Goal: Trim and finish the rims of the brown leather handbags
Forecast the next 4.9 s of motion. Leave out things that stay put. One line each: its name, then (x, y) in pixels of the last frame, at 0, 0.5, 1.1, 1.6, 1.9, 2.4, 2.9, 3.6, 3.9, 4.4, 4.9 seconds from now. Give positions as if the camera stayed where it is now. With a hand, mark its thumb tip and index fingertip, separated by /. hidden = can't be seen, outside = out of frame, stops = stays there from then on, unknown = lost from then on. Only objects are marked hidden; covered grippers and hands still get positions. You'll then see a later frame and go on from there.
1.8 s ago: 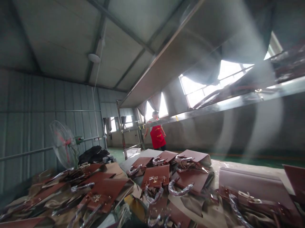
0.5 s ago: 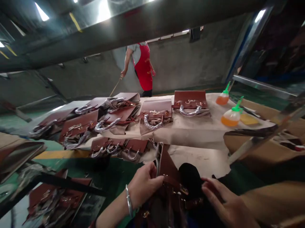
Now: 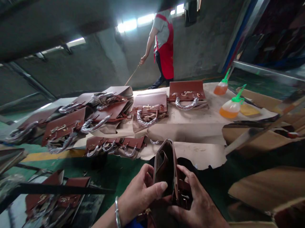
brown leather handbag: (167, 189) (174, 195) (187, 196) (178, 186) (175, 189) (189, 186) (202, 186) (202, 189) (198, 191) (194, 183) (195, 189)
left hand: (165, 183)/(158, 177) (161, 188)/(160, 173) (178, 205)/(174, 191) (159, 184)/(160, 174) (143, 188)/(143, 161) (174, 155)/(179, 145) (185, 152)/(186, 147) (180, 149)/(179, 151) (173, 159)/(171, 161) (176, 153)/(174, 150) (178, 150)/(179, 147)
right hand: (172, 205)/(179, 166) (192, 204)/(196, 170) (222, 227)/(207, 184) (200, 179)/(200, 186) (203, 191)/(202, 196) (210, 192)/(206, 194) (224, 192)/(211, 184) (234, 199)/(218, 192) (234, 190)/(219, 187) (225, 184)/(214, 179) (227, 188)/(217, 188)

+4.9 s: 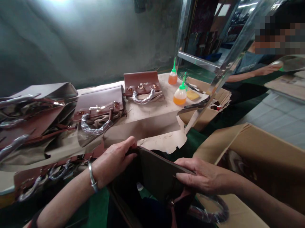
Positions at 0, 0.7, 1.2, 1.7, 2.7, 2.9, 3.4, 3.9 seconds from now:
brown leather handbag: (152, 193) (151, 198) (149, 197) (150, 211) (145, 193) (147, 191) (145, 200) (141, 201)
left hand: (134, 154)/(136, 149) (136, 151)/(140, 147) (145, 153)/(142, 154) (146, 152)/(142, 154) (156, 153)/(148, 152) (157, 152)/(148, 151) (149, 166)/(136, 166) (147, 164)/(136, 166)
right hand: (179, 178)/(174, 178) (173, 164)/(172, 171) (170, 166)/(171, 172) (174, 167)/(168, 170) unknown

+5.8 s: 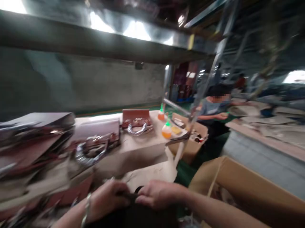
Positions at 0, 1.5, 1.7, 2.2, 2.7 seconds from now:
brown leather handbag: (131, 214) outside outside outside outside
right hand: (138, 205)/(143, 213) (121, 200)/(122, 208) (123, 201)/(126, 209) (123, 202)/(121, 212) (123, 204)/(126, 212)

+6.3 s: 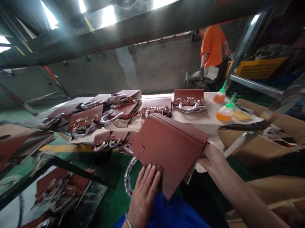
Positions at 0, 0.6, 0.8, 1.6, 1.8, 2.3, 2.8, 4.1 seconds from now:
brown leather handbag: (169, 154) (174, 171) (177, 171) (163, 154) (162, 154) (166, 163) (167, 164) (165, 165)
left hand: (148, 186)/(160, 174) (137, 162)/(144, 164) (144, 161)/(150, 163) (139, 141)/(143, 137) (141, 137)/(144, 139) (150, 142)/(152, 147) (153, 145)/(154, 149) (155, 147)/(156, 150)

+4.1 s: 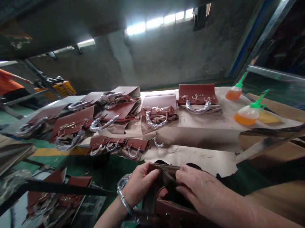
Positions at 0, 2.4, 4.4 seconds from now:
brown leather handbag: (179, 203) (187, 213) (190, 217)
left hand: (163, 171)/(163, 172) (166, 177)/(168, 176) (169, 177)/(169, 177)
right hand: (180, 186)/(179, 189) (180, 172)/(188, 176) (183, 175)/(188, 179)

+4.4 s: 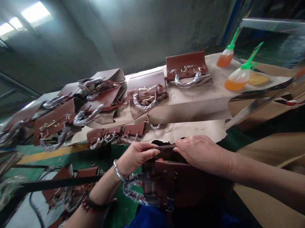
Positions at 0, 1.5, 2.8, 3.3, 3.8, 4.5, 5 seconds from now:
brown leather handbag: (183, 181) (187, 180) (189, 182) (189, 183) (194, 183) (196, 186) (197, 187)
left hand: (161, 153)/(162, 152) (165, 148)/(164, 152) (167, 153)/(166, 158) (168, 155)/(165, 160) (181, 153)/(181, 158) (177, 156)/(178, 161) (179, 159)/(178, 163)

